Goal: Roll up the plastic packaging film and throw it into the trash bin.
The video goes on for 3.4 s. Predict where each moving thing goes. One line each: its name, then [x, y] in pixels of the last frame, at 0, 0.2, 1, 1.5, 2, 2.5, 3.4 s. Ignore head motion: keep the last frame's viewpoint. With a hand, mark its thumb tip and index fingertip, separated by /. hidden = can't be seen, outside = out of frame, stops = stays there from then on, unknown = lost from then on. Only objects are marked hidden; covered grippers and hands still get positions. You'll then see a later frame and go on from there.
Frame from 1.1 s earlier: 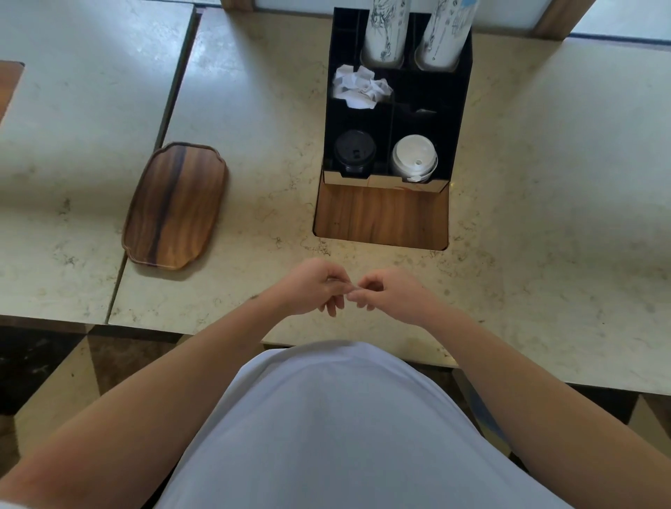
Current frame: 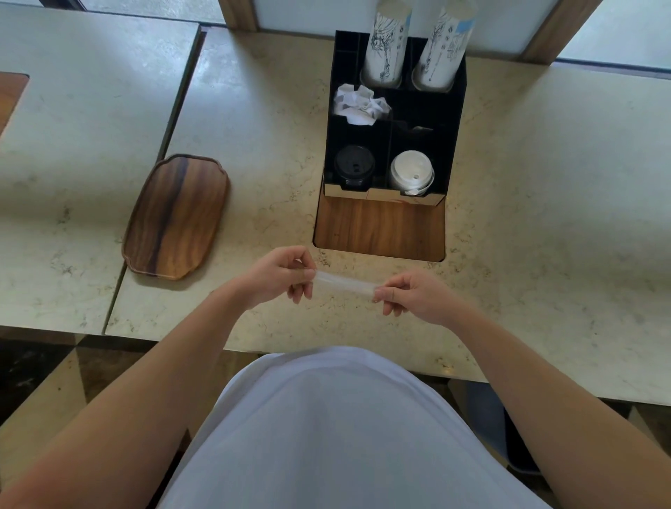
translucent plastic packaging film: [345, 283] [342, 284] [426, 320] [612, 434] outside outside outside
left hand: [310, 275]/[309, 278] [306, 275]/[305, 278] [396, 299]/[400, 303] [564, 384]/[564, 386] [653, 426]/outside outside [662, 403]/outside
right hand: [374, 289]/[374, 301] [373, 289]/[373, 302] [454, 335]/[446, 344] [616, 448]/[610, 444] outside [601, 493]/[602, 490] [568, 434]/[556, 432]

